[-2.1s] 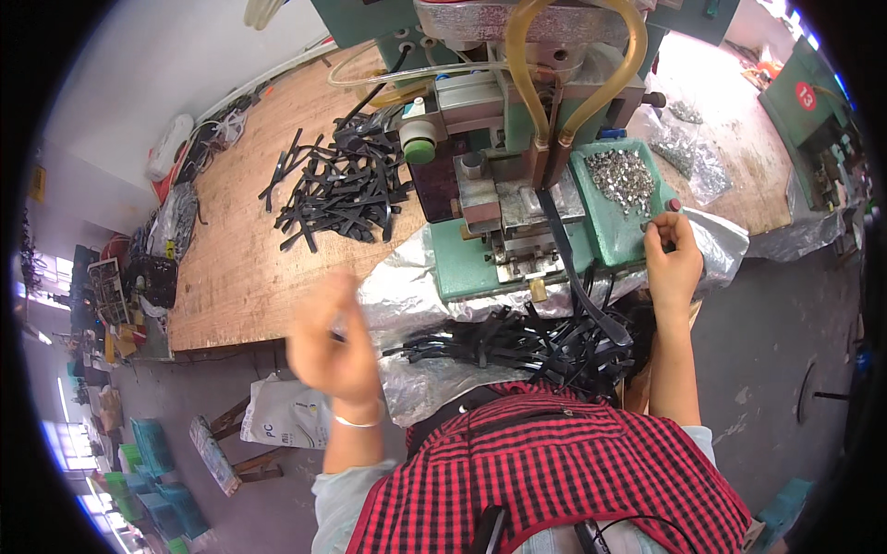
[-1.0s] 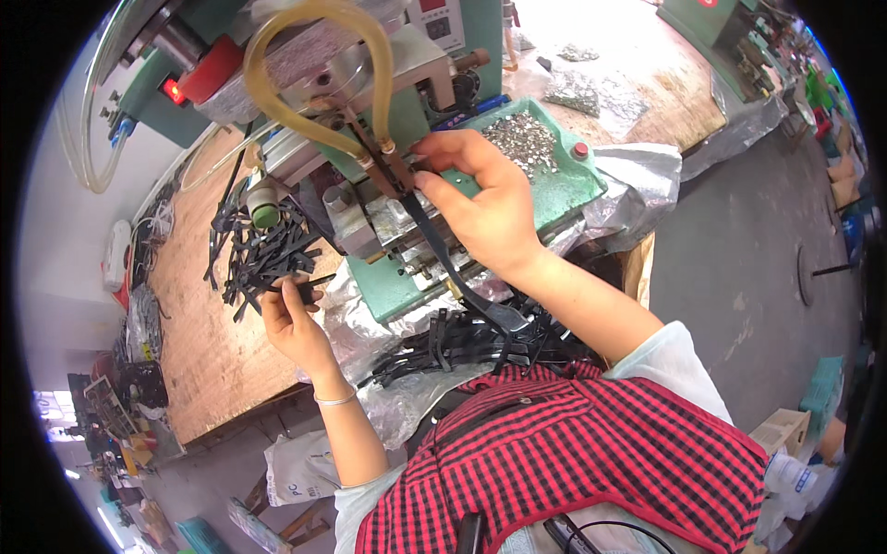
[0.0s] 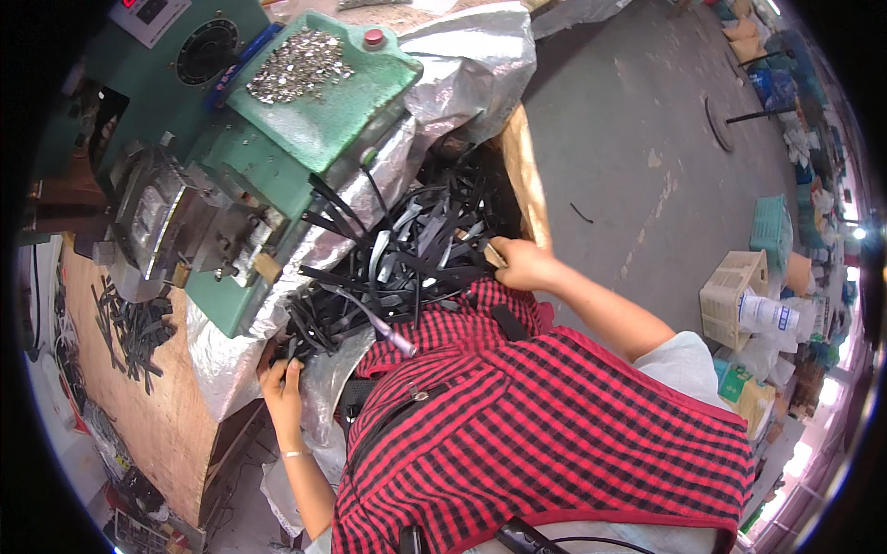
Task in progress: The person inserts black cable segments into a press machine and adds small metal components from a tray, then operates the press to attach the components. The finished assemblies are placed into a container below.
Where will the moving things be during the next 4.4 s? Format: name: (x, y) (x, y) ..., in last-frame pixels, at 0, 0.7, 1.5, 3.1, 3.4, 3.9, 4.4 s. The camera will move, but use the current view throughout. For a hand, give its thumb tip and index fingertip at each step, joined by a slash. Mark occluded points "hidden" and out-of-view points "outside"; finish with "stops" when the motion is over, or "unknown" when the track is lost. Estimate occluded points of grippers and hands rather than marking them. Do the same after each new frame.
black plastic strip: (287, 355) (447, 167) hidden hidden hidden (447, 223) (437, 258)
bunch of black plastic strips: (388, 270) (454, 207) (446, 181) (473, 182) (473, 182) (473, 182) (474, 162)
tan woven sack: (518, 180) (528, 187) (541, 182) (541, 182) (541, 182) (525, 193) (519, 180)
left hand: (298, 363)/(300, 371) (442, 181)/(437, 187) (397, 239)/(378, 204) (333, 249)/(317, 227) (376, 212)/(363, 227) (480, 253)/(488, 245) (477, 277)/(481, 272)
right hand: (501, 271)/(494, 251) (475, 257)/(479, 263) (408, 217)/(407, 202) (385, 256)/(379, 244) (492, 200)/(490, 194) (519, 176)/(549, 157) (541, 118)/(539, 123)

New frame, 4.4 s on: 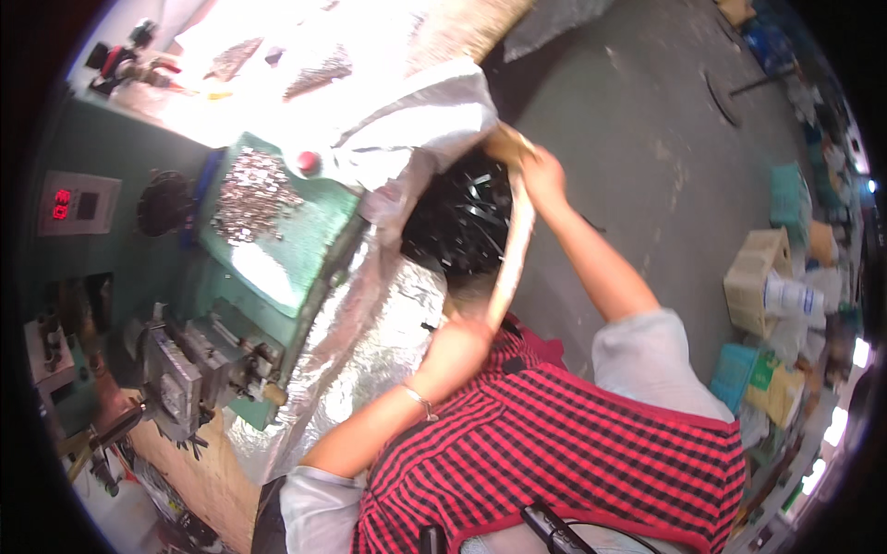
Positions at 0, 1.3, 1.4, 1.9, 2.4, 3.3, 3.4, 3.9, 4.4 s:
black plastic strip: (431, 328) (462, 326) (396, 357) (204, 481) (200, 446) (211, 454) stops
black plastic strip: hidden hidden hidden hidden hidden hidden hidden (211, 429) (231, 486)
bunch of black plastic strips: (460, 219) (479, 252) (453, 275) stops
tan woven sack: (506, 233) (536, 247) (531, 293) (517, 232) stops
left hand: (474, 337)/(478, 330) (460, 338)/(459, 329) (409, 365)/(415, 354) (238, 438)/(224, 445) (249, 400)/(225, 415) (168, 290)/(164, 290) (181, 321)/(175, 319) (174, 431)/(177, 416) (180, 479)/(200, 473)
right hand: (525, 155)/(524, 158) (549, 206)/(562, 200) (485, 215)/(490, 203) (286, 239)/(276, 239) (312, 202)/(309, 191) (297, 214)/(290, 207) (315, 209)/(310, 203) (224, 299)/(207, 298) (164, 389)/(132, 336)

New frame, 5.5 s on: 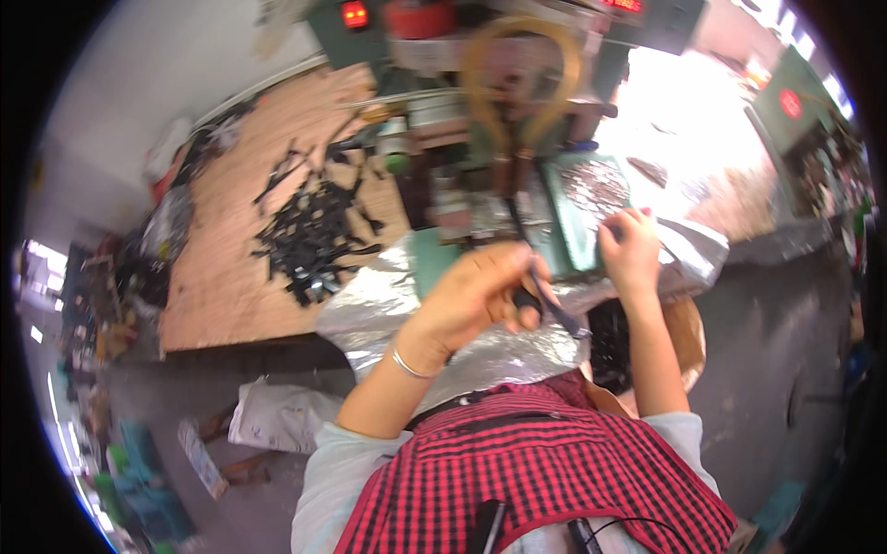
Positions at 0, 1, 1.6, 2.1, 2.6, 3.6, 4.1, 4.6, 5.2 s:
black plastic strip: (536, 277) (516, 280) (516, 280) hidden hidden hidden hidden hidden hidden
black plastic strip: hidden hidden (347, 211) (507, 271) (524, 280) (537, 342) stops
black plastic strip: hidden hidden hidden hidden hidden hidden (368, 218) (536, 272) (534, 271)
left hand: (518, 252)/(533, 279) (336, 210)/(334, 213) (348, 207)/(356, 216) (538, 271)/(536, 267) (529, 280)/(535, 263) (312, 203)/(305, 193) (355, 216)/(358, 226) (533, 268)/(536, 257) (530, 275)/(537, 257)
right hand: (605, 229)/(611, 226) (654, 273)/(656, 264) (518, 195)/(535, 162) (593, 190)/(602, 157) (598, 230)/(599, 223) (658, 269)/(660, 259) (522, 196)/(535, 169) (552, 199)/(560, 147) (600, 225)/(610, 220)

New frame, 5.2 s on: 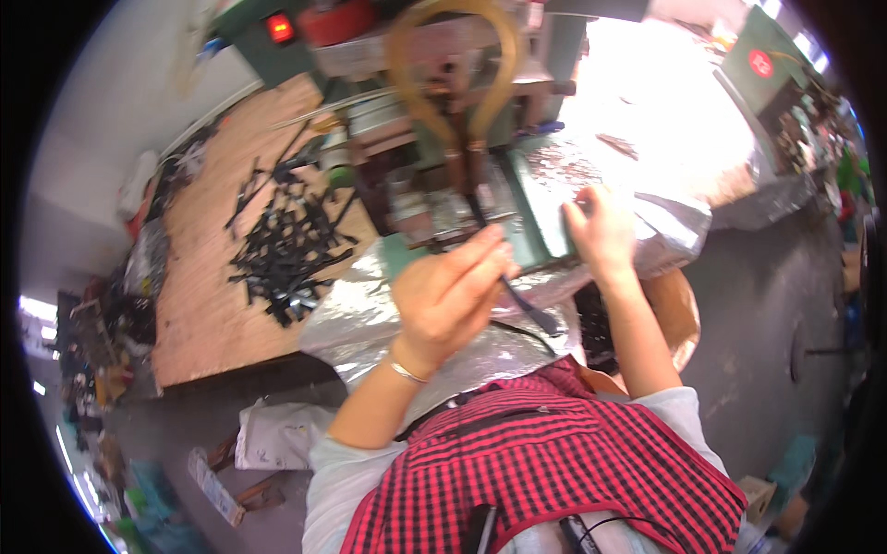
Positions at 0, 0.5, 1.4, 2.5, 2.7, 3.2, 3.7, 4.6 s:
black plastic strip: hidden hidden (290, 275) (495, 264) (507, 269) (520, 268) (520, 268) hidden
black plastic strip: hidden hidden hidden hidden hidden (226, 265) (274, 288) (459, 286)
left hand: (502, 270)/(506, 251) (299, 219)/(292, 215) (291, 278)/(283, 269) (515, 274)/(509, 272) (505, 278)/(514, 270) (256, 279)/(253, 270) (258, 314)/(257, 305) (461, 300)/(459, 287)
right hand: (573, 206)/(583, 200) (587, 193)/(586, 180) (491, 185)/(492, 158) (591, 209)/(586, 197) (580, 212)/(580, 205) (588, 202)/(589, 193) (643, 245)/(643, 235) (478, 208)/(490, 148)

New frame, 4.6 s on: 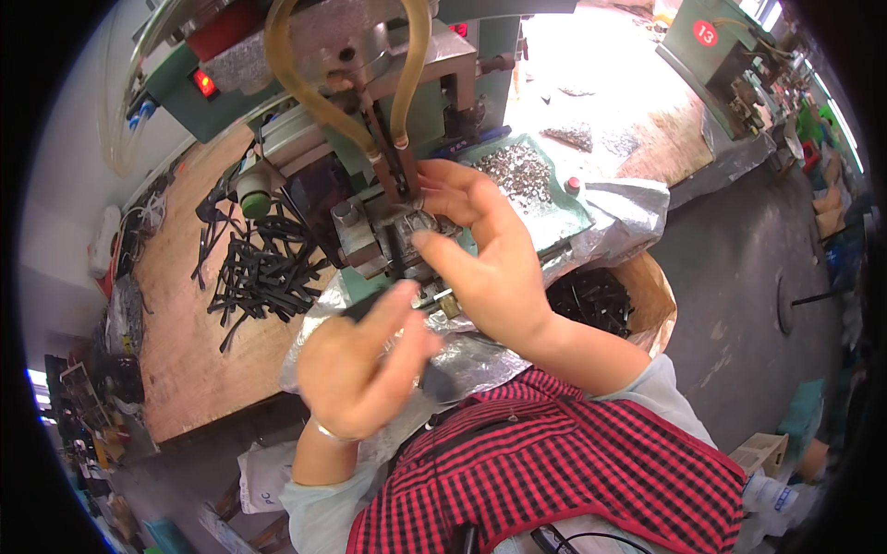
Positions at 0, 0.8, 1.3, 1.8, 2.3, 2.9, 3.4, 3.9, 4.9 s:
black plastic strip: (410, 312) (452, 285) (456, 289) (456, 289) (456, 289) hidden hidden hidden hidden
black plastic strip: hidden hidden hidden hidden (265, 274) (427, 299) (450, 287) (483, 352) (483, 352)
left hand: (419, 322)/(413, 311) (466, 331)/(468, 307) (229, 321)/(226, 312) (269, 300)/(269, 288) (263, 285)/(257, 269) (446, 282)/(439, 270) (461, 268)/(462, 264) (399, 428)/(397, 421) (273, 300)/(273, 286)
right hand: (423, 228)/(428, 164) (521, 212)/(527, 208) (520, 192)/(518, 183) (576, 232)/(576, 221) (430, 203)/(435, 174) (462, 193)/(453, 158) (546, 198)/(540, 185) (550, 201)/(549, 195) (445, 206)/(447, 175)

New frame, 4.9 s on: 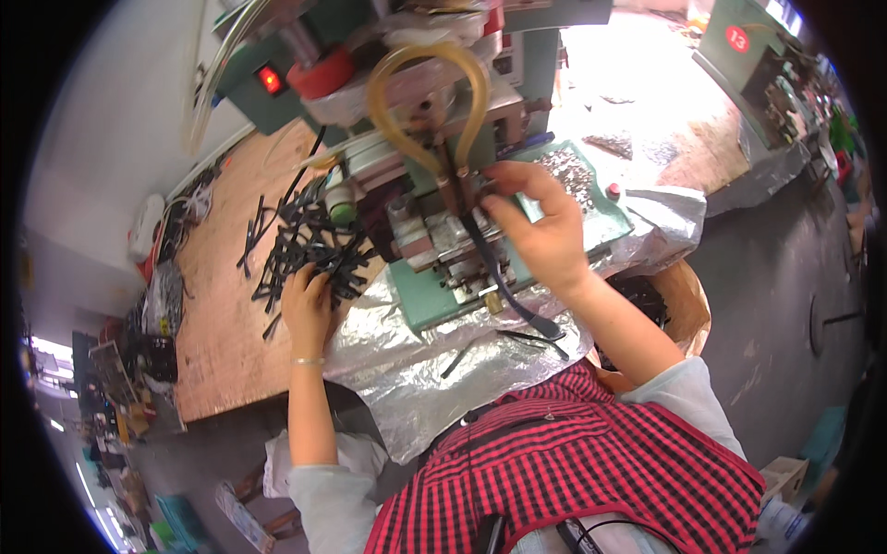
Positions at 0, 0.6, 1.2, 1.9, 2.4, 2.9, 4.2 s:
black plastic strip: (322, 273) (432, 305) (506, 281) (505, 280) (505, 280) (505, 280) hidden
black plastic strip: hidden hidden hidden hidden hidden (337, 247) (515, 284)
left hand: (324, 288)/(325, 274) (397, 274)/(430, 280) (491, 245)/(517, 251) (416, 488)/(413, 485) (387, 381)/(389, 373) (336, 242)/(331, 235) (506, 339)/(504, 315)
right hand: (500, 208)/(502, 179) (526, 217)/(525, 173) (599, 198)/(598, 186) (589, 207)/(589, 202) (606, 211)/(605, 202) (493, 203)/(498, 179) (584, 218)/(587, 213)

